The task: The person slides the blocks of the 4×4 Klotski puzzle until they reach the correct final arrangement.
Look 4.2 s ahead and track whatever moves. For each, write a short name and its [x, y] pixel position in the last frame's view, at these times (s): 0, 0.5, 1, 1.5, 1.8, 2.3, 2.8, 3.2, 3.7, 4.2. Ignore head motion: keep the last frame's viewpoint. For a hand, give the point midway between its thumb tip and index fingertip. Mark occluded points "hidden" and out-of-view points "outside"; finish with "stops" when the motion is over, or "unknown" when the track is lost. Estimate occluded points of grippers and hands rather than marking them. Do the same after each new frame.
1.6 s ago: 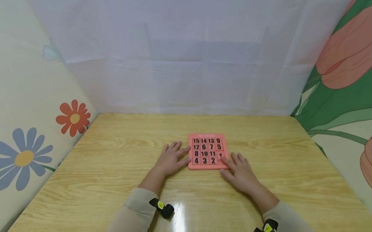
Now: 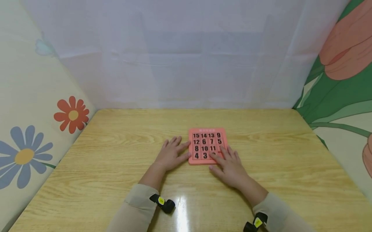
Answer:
pink tile number 2: [213, 155] [219, 156] [222, 155] [222, 155] [222, 155] [222, 155] [222, 155] [222, 155] [222, 155] hidden
pink tile number 3: [205, 155] [205, 155] [205, 155] [205, 155] [205, 155] [206, 156] [207, 156] [211, 156] stops
right hand: [198, 158] [203, 158] [207, 158] [199, 158] [192, 158] [193, 158] [196, 158] [199, 158] stops

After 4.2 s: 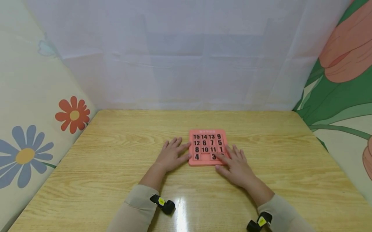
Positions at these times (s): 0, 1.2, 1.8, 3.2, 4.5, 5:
pink tile number 4: [197, 157] hidden [204, 157] stops
pink tile number 8: [197, 150] [197, 150] [197, 150] [197, 150] [197, 154] [198, 157]

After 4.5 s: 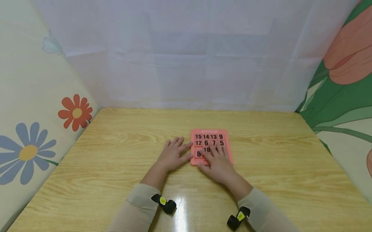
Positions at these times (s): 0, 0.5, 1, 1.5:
right hand: [187, 156] [187, 159] [190, 151] [190, 143]

